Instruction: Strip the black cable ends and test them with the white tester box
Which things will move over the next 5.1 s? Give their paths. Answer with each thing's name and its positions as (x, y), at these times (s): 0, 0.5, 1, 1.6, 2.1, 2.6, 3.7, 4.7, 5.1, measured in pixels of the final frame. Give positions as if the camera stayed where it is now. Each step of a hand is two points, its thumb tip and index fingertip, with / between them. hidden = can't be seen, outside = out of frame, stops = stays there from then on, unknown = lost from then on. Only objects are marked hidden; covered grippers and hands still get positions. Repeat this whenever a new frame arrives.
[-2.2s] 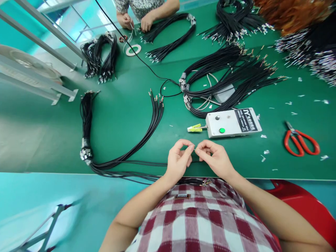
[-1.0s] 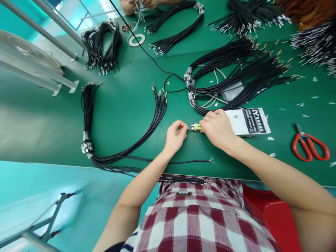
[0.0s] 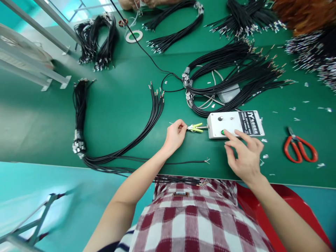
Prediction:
black cable with stripped end: (136, 159) (138, 162) (139, 163) (141, 169) hidden hidden hidden hidden hidden
black cable with stripped end: (142, 163) (142, 163) (141, 167) (143, 173) hidden hidden hidden hidden hidden
black cable with stripped end: hidden hidden hidden (134, 145) (140, 162) (138, 162) (139, 161) (136, 159) (137, 157)
left hand: (187, 127)/(185, 130) (187, 141)/(188, 145) (158, 124)/(159, 123) (168, 125)/(166, 123) (197, 155)/(191, 156) (197, 153)/(191, 155) (192, 146)/(189, 147) (189, 129)/(182, 133) (189, 126)/(184, 129)
right hand: (230, 145)/(227, 145) (225, 148)/(223, 147) (193, 171)/(187, 168) (190, 184)/(190, 188) (198, 149)/(196, 148) (195, 147)/(195, 150) (191, 150)/(194, 153) (199, 128)/(201, 128) (200, 125)/(200, 129)

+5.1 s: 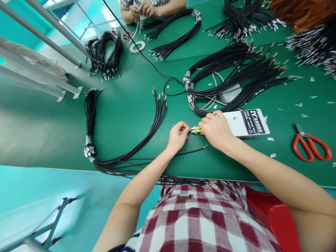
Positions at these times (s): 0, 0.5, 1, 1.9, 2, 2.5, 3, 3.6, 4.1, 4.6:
black cable with stripped end: (143, 160) (143, 159) (143, 161) (146, 175) hidden hidden hidden hidden hidden hidden
black cable with stripped end: hidden hidden hidden (129, 153) (129, 152) (121, 165) (129, 176) (129, 174) (133, 172) (135, 170)
left hand: (191, 127)/(187, 131) (192, 128)/(188, 131) (186, 130)/(183, 134) (156, 128)/(158, 127) (157, 128)/(158, 128) (183, 138)/(182, 137) (202, 150)/(197, 153) (196, 148)/(199, 140) (197, 149)/(199, 140) (201, 150)/(199, 147)
right hand: (203, 126)/(203, 130) (229, 133)/(227, 128) (230, 141)/(229, 137) (212, 156)/(209, 155) (212, 156)/(209, 155) (209, 154)/(205, 152) (208, 145)/(203, 146) (198, 147)/(198, 148) (200, 143)/(200, 144) (199, 147)/(200, 152)

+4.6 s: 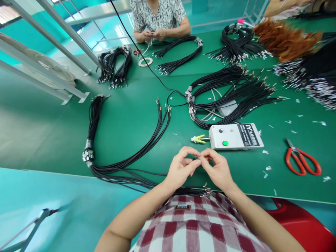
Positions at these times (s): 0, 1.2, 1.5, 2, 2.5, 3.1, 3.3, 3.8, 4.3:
black cable with stripped end: (144, 172) (138, 171) (141, 171) (140, 169) (136, 176) (145, 180) stops
black cable with stripped end: hidden hidden hidden hidden hidden (135, 155) (135, 155) (144, 169) (145, 171)
left hand: (201, 159)/(199, 156) (188, 139)/(185, 143) (191, 138)/(187, 141) (189, 138)/(188, 141) (186, 146)/(186, 150) (162, 129)/(163, 130) (168, 132)/(168, 132) (197, 160)/(201, 160) (197, 160)/(198, 162)
right hand: (199, 156)/(199, 160) (204, 136)/(203, 140) (204, 135)/(203, 140) (228, 147)/(225, 146) (228, 153)/(227, 152) (213, 161)/(210, 159) (212, 161)/(209, 159) (205, 152)/(200, 152) (209, 154)/(208, 154)

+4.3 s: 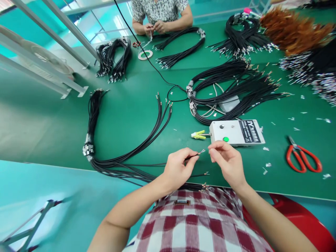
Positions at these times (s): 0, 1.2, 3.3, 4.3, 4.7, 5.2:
red-handled scissors: (301, 155) (301, 155) (261, 172) (197, 157) (201, 158) (193, 153)
black cable with stripped end: (144, 165) (146, 165) (137, 169) (131, 170) stops
left hand: (197, 156)/(198, 158) (196, 154)/(199, 157) (194, 152)/(187, 156) (183, 154)/(178, 158) (181, 151)/(178, 155) (178, 151)/(178, 154)
right hand: (209, 150)/(208, 149) (202, 154)/(202, 157) (233, 178)/(250, 166) (197, 157)/(210, 157) (200, 156)/(210, 155) (193, 154)/(206, 152)

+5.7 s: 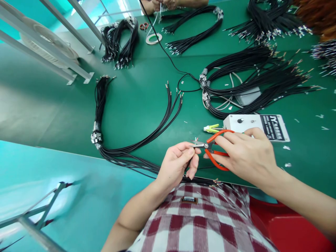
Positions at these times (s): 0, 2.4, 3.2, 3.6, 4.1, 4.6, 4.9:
red-handled scissors: (213, 148) outside stops
black cable with stripped end: (146, 162) (163, 158) (156, 159) (156, 157) (159, 158) stops
left hand: (198, 147)/(199, 152) (217, 149)/(210, 151) (213, 144)/(205, 148) (214, 144)/(206, 147) (215, 147)/(207, 151) (209, 148)/(205, 144) (209, 148)/(208, 143)
right hand: (211, 147)/(222, 146) (287, 150)/(282, 141) (214, 143)/(211, 143) (212, 141)/(210, 141) (215, 141)/(213, 146) (212, 146)/(209, 148) (208, 147)/(208, 151)

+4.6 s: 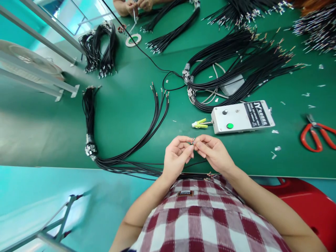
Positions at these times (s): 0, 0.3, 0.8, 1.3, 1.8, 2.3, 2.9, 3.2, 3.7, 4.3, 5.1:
left hand: (194, 145)/(192, 141) (194, 145)/(194, 139) (196, 147)/(194, 143) (197, 147)/(193, 142) (196, 147)/(193, 142) (195, 148)/(194, 143) (197, 147)/(194, 149) (194, 144)/(191, 146) (193, 145)/(189, 143) (196, 142)/(195, 142) (196, 138)/(194, 140)
right hand: (195, 142)/(195, 145) (193, 143)/(195, 148) (193, 146)/(192, 149) (204, 141)/(203, 139) (201, 145)/(196, 144) (200, 147)/(203, 144) (201, 144)/(194, 147) (199, 147)/(200, 142) (193, 145)/(193, 144) (198, 144)/(196, 146) (197, 140)/(197, 140)

